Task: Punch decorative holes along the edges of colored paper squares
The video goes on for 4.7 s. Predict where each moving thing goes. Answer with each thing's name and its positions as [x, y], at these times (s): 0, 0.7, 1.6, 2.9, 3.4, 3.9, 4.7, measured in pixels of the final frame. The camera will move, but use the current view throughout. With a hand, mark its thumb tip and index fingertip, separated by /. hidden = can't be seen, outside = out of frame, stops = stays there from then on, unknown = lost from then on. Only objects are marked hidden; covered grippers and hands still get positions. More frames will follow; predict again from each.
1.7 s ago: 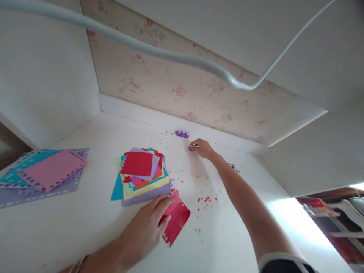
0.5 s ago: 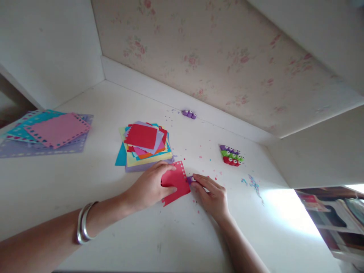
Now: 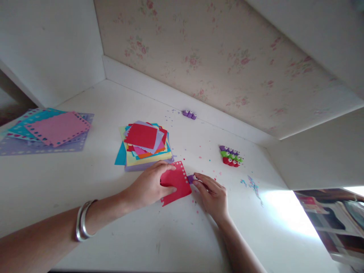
purple craft punch: [191, 179] [189, 181] [188, 182] [185, 184] [185, 184] [185, 185] [214, 173]
left hand: [175, 187]/[176, 169] [175, 185]/[175, 168] [176, 184]/[175, 166] [181, 196]/[182, 181] [182, 196]/[182, 181] [183, 196]/[184, 183] [178, 197]/[184, 186]
right hand: [196, 181]/[194, 176] [195, 185]/[192, 179] [194, 188]/[190, 182] [190, 191]/[185, 186] [190, 191]/[185, 186] [189, 191]/[183, 191] [216, 178]/[214, 172]

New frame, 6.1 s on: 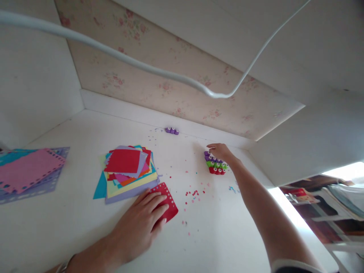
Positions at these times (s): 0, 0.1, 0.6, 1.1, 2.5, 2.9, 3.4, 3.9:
red paper square with punched edges: [166, 203] [166, 203] [161, 206] [159, 205] [156, 197] [156, 192] [158, 194] [158, 196]
purple craft punch: [176, 132] [176, 132] [177, 132] [185, 164] [177, 199] [177, 199] [177, 199] [175, 201]
left hand: [163, 219]/[172, 208] [163, 219]/[171, 208] [159, 214]/[158, 191] [154, 211]/[160, 198] [152, 191]/[151, 175] [159, 203]/[157, 184] [159, 206]/[159, 185] [159, 207]/[159, 186]
right hand: [212, 149]/[207, 148] [208, 144]/[204, 143] [178, 135]/[175, 131] [187, 166]/[184, 163] [180, 204]/[177, 197] [179, 205]/[178, 196] [179, 205]/[177, 197] [177, 208]/[175, 199]

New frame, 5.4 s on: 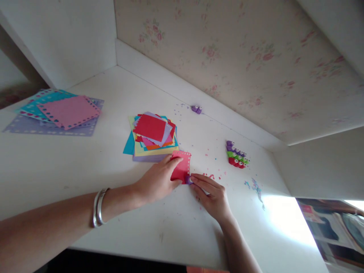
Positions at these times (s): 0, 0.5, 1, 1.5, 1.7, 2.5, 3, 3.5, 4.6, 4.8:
red paper square with punched edges: [180, 168] [180, 168] [180, 167] [182, 168] [183, 168] [186, 165] [186, 165] [186, 164] [188, 172] [182, 167]
purple craft punch: [189, 180] [189, 181] [189, 181] [216, 182] [217, 183] [257, 152] [254, 151] [237, 144] stops
purple craft punch: [198, 111] [198, 111] [198, 111] [198, 111] [198, 111] [198, 111] [198, 111] [198, 111] [203, 122] [205, 130]
left hand: [181, 178]/[183, 160] [180, 178]/[184, 161] [181, 179]/[185, 161] [185, 179]/[185, 159] [184, 178]/[186, 158] [185, 172]/[186, 158] [184, 171]/[184, 157] [183, 171]/[184, 157] [179, 168]/[186, 163] [181, 171]/[182, 161]
right hand: [196, 187]/[190, 180] [194, 188]/[186, 184] [193, 188]/[187, 184] [223, 189]/[215, 181] [221, 189]/[217, 180] [260, 153]/[256, 150] [256, 152]/[251, 149] [244, 144]/[236, 138] [204, 121]/[203, 119] [208, 132]/[205, 127]

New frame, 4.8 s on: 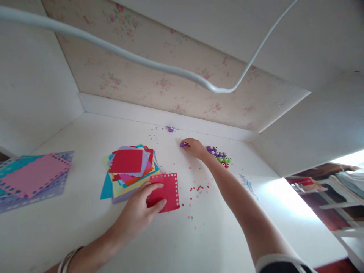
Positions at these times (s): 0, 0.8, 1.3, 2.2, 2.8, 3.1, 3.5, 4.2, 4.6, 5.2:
red paper square with punched edges: [164, 193] [161, 181] [160, 183] [164, 207] [167, 213] [168, 212] [169, 213] [169, 213] [169, 216] [169, 210]
purple craft punch: [184, 144] [179, 197] [178, 197] [178, 198] [181, 198] [180, 198] [179, 197] [177, 196] [177, 197] [195, 190]
left hand: [162, 198]/[163, 186] [163, 196]/[162, 182] [163, 197]/[162, 184] [168, 226]/[174, 209] [174, 239]/[178, 218] [174, 243]/[179, 218] [175, 244]/[178, 218] [174, 243]/[178, 218] [173, 245]/[179, 222] [171, 226]/[176, 214]
right hand: [184, 147]/[181, 143] [179, 205]/[181, 195] [178, 205]/[180, 198] [184, 202]/[176, 194] [187, 202]/[181, 194] [186, 203]/[180, 196] [185, 202]/[179, 195] [184, 201]/[175, 202] [183, 201]/[178, 198] [201, 191]/[198, 186]

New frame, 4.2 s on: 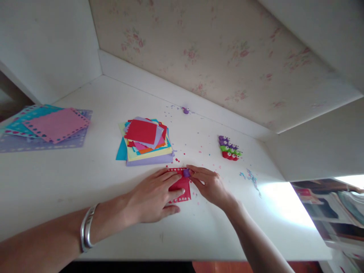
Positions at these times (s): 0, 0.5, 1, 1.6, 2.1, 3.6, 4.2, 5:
red paper square with punched edges: [179, 185] [179, 187] [179, 182] [177, 177] [176, 187] [173, 189] [173, 190] [179, 193]
purple craft punch: [187, 173] [188, 174] [208, 170] [202, 170] [198, 174] [194, 177] [192, 178] [187, 179]
left hand: [181, 210]/[186, 191] [181, 211]/[188, 194] [180, 196]/[185, 187] [175, 179]/[174, 163] [174, 183]/[179, 177] [178, 183]/[181, 174] [178, 183]/[182, 175] [183, 209]/[185, 192]
right hand: [194, 178]/[185, 177] [193, 178]/[188, 174] [214, 172]/[210, 168] [206, 174]/[205, 166] [208, 180]/[202, 169] [197, 181]/[194, 175] [196, 183]/[191, 178] [194, 185]/[188, 179]

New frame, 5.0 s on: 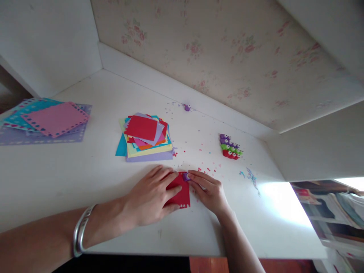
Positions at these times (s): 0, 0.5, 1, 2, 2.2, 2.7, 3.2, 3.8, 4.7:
red paper square with punched edges: [178, 190] [178, 191] [179, 192] [178, 187] [178, 187] [177, 186] [177, 184] [176, 182] [172, 171]
purple craft punch: [186, 177] [185, 177] [186, 178] [214, 172] [239, 154] [237, 138] stops
purple craft punch: [187, 108] [187, 108] [187, 108] [187, 108] [187, 108] [187, 108] [187, 108] [188, 107] [194, 158]
left hand: [181, 206]/[184, 189] [178, 204]/[183, 189] [179, 203]/[184, 189] [177, 196]/[184, 181] [177, 197]/[182, 179] [175, 196]/[181, 175] [175, 193]/[182, 173] [171, 193]/[180, 172] [171, 162]/[174, 160]
right hand: [194, 183]/[187, 177] [193, 183]/[185, 178] [191, 183]/[183, 183] [214, 174]/[209, 168] [238, 157]/[234, 152] [239, 139]/[234, 137] [227, 125]/[221, 121] [191, 110]/[189, 102] [200, 161]/[197, 156]

